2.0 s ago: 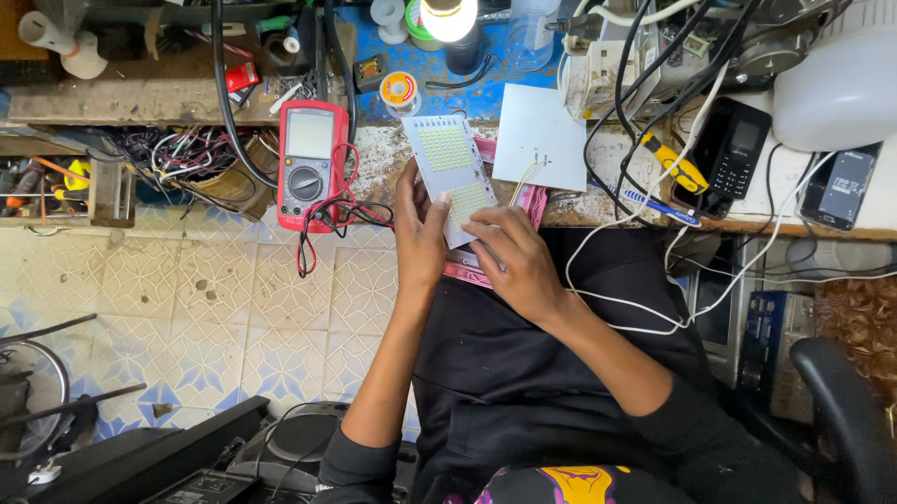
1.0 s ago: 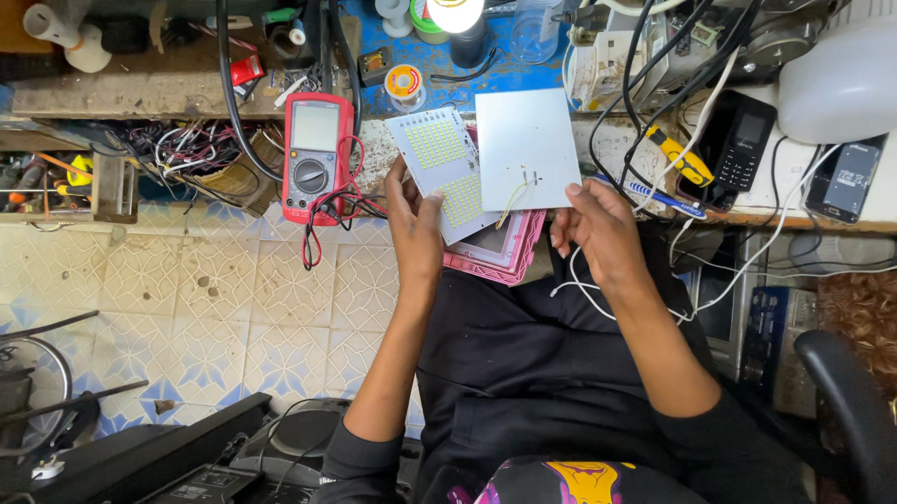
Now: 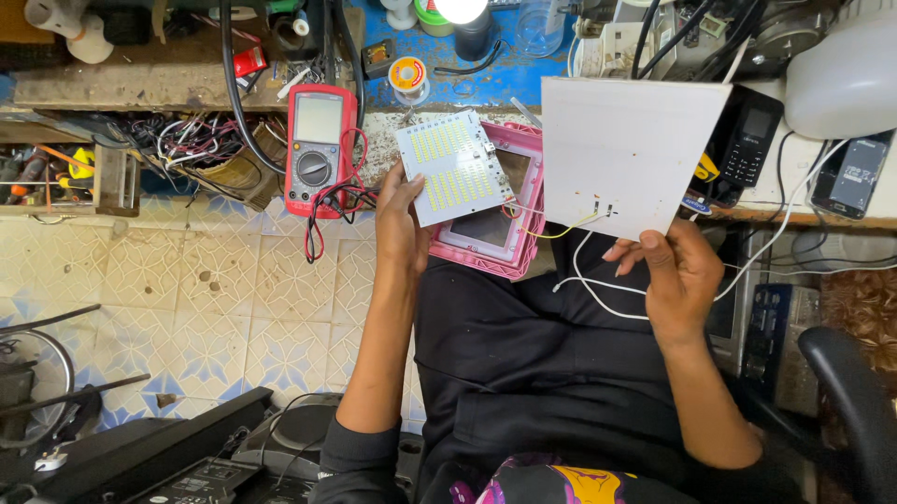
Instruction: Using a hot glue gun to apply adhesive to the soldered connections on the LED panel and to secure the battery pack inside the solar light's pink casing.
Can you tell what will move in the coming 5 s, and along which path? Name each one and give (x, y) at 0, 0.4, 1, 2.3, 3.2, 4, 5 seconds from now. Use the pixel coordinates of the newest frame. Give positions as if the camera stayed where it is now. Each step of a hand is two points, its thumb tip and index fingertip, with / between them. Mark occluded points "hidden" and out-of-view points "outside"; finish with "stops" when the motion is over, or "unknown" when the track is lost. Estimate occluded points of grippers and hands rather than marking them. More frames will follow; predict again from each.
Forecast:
LED board with blue battery pack: (453, 168) (451, 164) (434, 167) (446, 162) (457, 172) (500, 166) (537, 183)
small white-framed solar panel: (624, 157) (640, 245) (610, 272) (636, 241) (629, 238) (561, 290) (607, 277)
left hand: (420, 179)/(416, 155) (415, 175)/(419, 155) (409, 190)/(407, 165) (419, 174)/(413, 148) (435, 176)/(428, 142) (526, 187)/(529, 136) (573, 179)/(540, 153)
right hand: (649, 230)/(632, 232) (624, 251)/(613, 244) (629, 248)/(617, 237) (646, 228)/(636, 218) (637, 229)/(630, 218) (614, 254)/(603, 241) (620, 256)/(620, 231)

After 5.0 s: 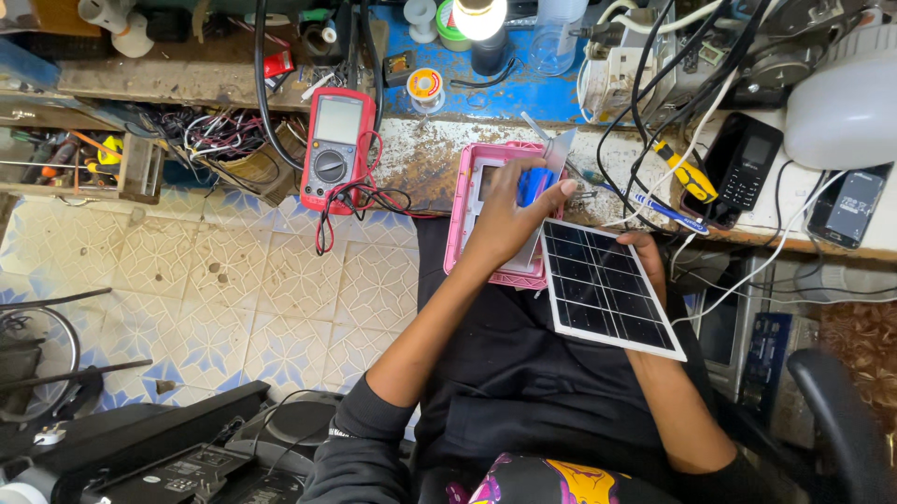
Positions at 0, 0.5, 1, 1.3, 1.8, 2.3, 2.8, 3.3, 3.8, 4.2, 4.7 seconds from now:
LED board with blue battery pack: (542, 189) (552, 197) (562, 197) (551, 198) (530, 202) (517, 208) (521, 214) (504, 234) (511, 222) (516, 214) (510, 214)
small white-framed solar panel: (607, 287) (570, 328) (542, 328) stops
left hand: (576, 186)/(547, 162) (589, 203)/(547, 168) (599, 212)/(548, 174) (528, 197)/(524, 176) (448, 201)/(451, 179) (445, 199)/(452, 181) (453, 199)/(457, 185) stops
right hand: (621, 268)/(622, 244) (615, 303)/(608, 268) (601, 246)/(591, 229) (559, 222)/(557, 204) (554, 211)/(541, 202) (540, 225)/(531, 216) (551, 226)/(537, 222) (536, 250)/(524, 247) (536, 233)/(525, 235) (544, 230)/(533, 228) (532, 232)/(522, 226)

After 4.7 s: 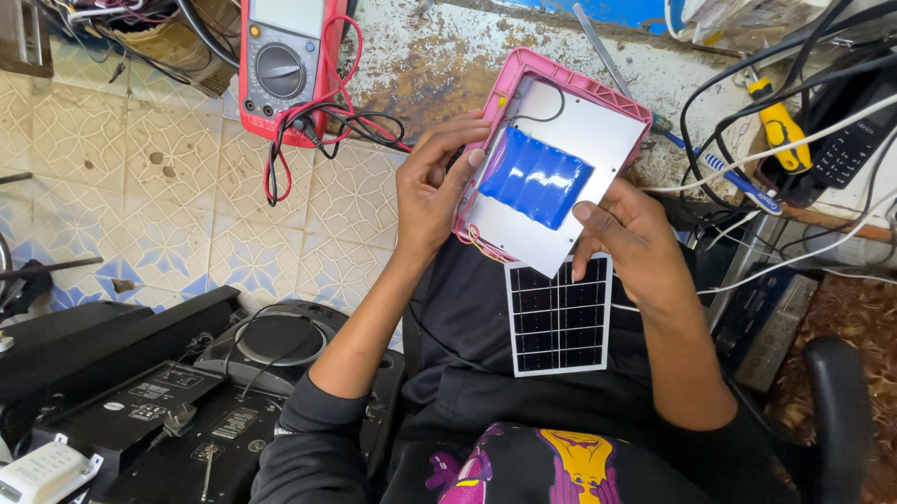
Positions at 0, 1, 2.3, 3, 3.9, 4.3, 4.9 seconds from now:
right hand: (575, 205)/(560, 189) (571, 214)/(555, 186) (584, 216)/(583, 165) (575, 219)/(570, 191) (569, 213)/(565, 180) (571, 212)/(578, 170) (571, 210)/(557, 215)

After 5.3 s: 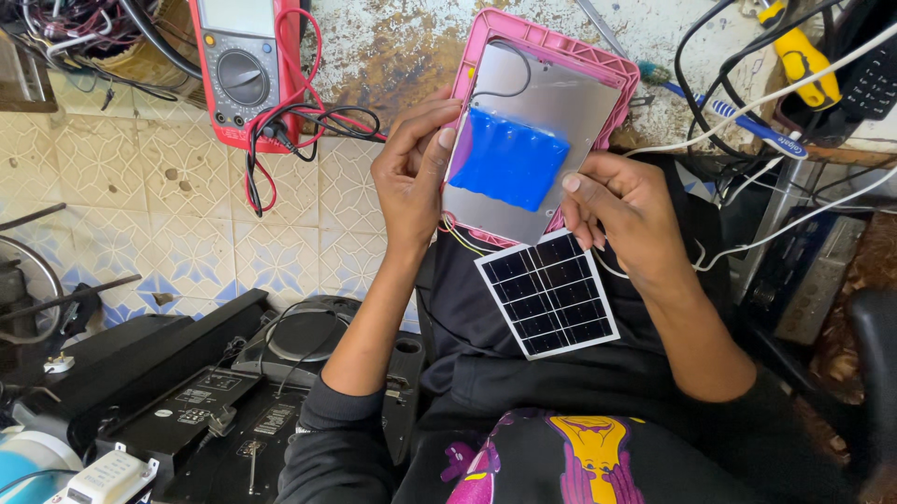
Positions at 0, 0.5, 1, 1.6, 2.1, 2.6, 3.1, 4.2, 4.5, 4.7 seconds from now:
left hand: (446, 131)/(457, 115) (460, 175)/(450, 167) (444, 196)/(442, 197) (475, 229)/(478, 201) (406, 212)/(425, 187) (442, 188)/(429, 146) (444, 210)/(425, 169) (437, 204)/(431, 167) (438, 202)/(431, 164) (418, 189)/(425, 160)
right hand: (566, 177)/(560, 199) (579, 175)/(569, 195) (587, 180)/(578, 188) (583, 171)/(578, 167) (574, 174)/(565, 170) (577, 165)/(562, 187) (588, 168)/(570, 189) (582, 159)/(570, 189) (583, 161)/(572, 192) (592, 169)/(580, 196)

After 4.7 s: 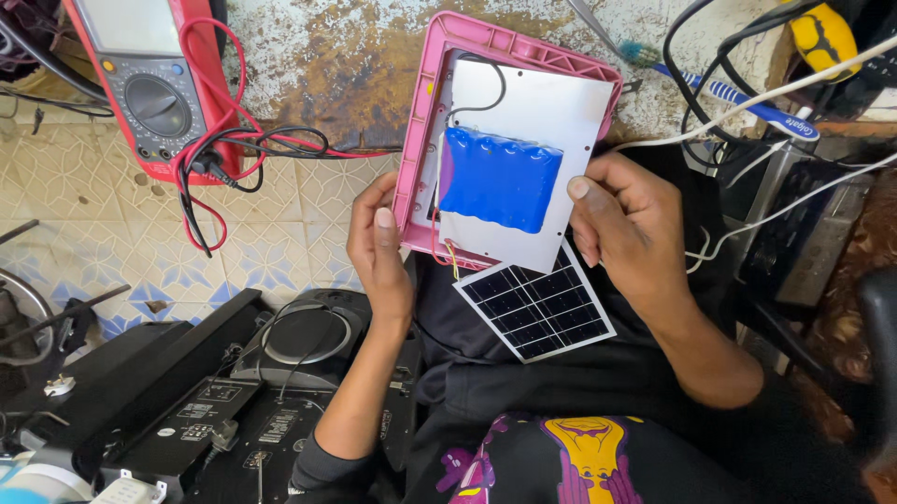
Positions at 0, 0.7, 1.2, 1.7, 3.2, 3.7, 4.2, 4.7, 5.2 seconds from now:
LED board with blue battery pack: (516, 164) (531, 180) (527, 181) (530, 176) (505, 159) (503, 158) (492, 155) stops
pink plastic light casing: (502, 144) (508, 156) (508, 156) (508, 156) (479, 142) (483, 136) (484, 136) (493, 142) (494, 138)
left hand: (382, 215)/(388, 176) (450, 90)/(486, 62) (462, 87)/(463, 80) (483, 76)/(489, 85) (364, 216)/(377, 183) (393, 238)/(391, 192) (389, 237)/(393, 199) (392, 234)/(395, 199) (398, 234)/(395, 200)
right hand: (574, 181)/(563, 210) (599, 187)/(590, 210) (595, 184)/(583, 206) (589, 181)/(589, 210) (562, 196)/(547, 206) (553, 193)/(560, 219) (539, 194)/(542, 213) (537, 203)/(521, 207) (539, 190)/(526, 194)

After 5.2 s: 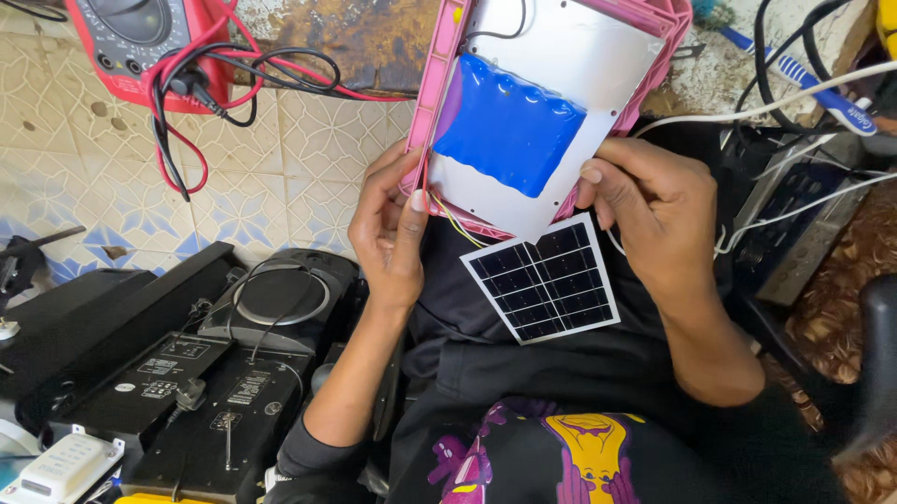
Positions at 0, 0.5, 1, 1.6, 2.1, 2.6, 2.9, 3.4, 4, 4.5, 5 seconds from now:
LED board with blue battery pack: (534, 109) (521, 98) (525, 97) (507, 99) (497, 99) (497, 101) (504, 100) (513, 95) (512, 93) (505, 101) (484, 143)
pink plastic light casing: (538, 95) (524, 86) (528, 83) (520, 84) (517, 86) (518, 90) (524, 91) (523, 88) (519, 86) (519, 90) (479, 99)
left hand: (419, 195)/(417, 155) (426, 205)/(412, 153) (431, 207)/(416, 151) (426, 211)/(415, 152) (430, 211)/(417, 153) (427, 212)/(417, 153) (427, 212)/(417, 152) (427, 212)/(416, 156) (431, 211)/(416, 156) (463, 240)/(395, 154) (475, 274)/(410, 187)
right hand: (589, 160)/(569, 163) (585, 134)/(597, 128) (584, 158)/(584, 119) (472, 190)/(492, 62) (458, 158)/(443, 73) (457, 157)/(449, 76) (456, 154)/(451, 73) (456, 159)/(461, 70) (455, 158)/(456, 76) (459, 169)/(480, 84) (472, 199)/(493, 105)

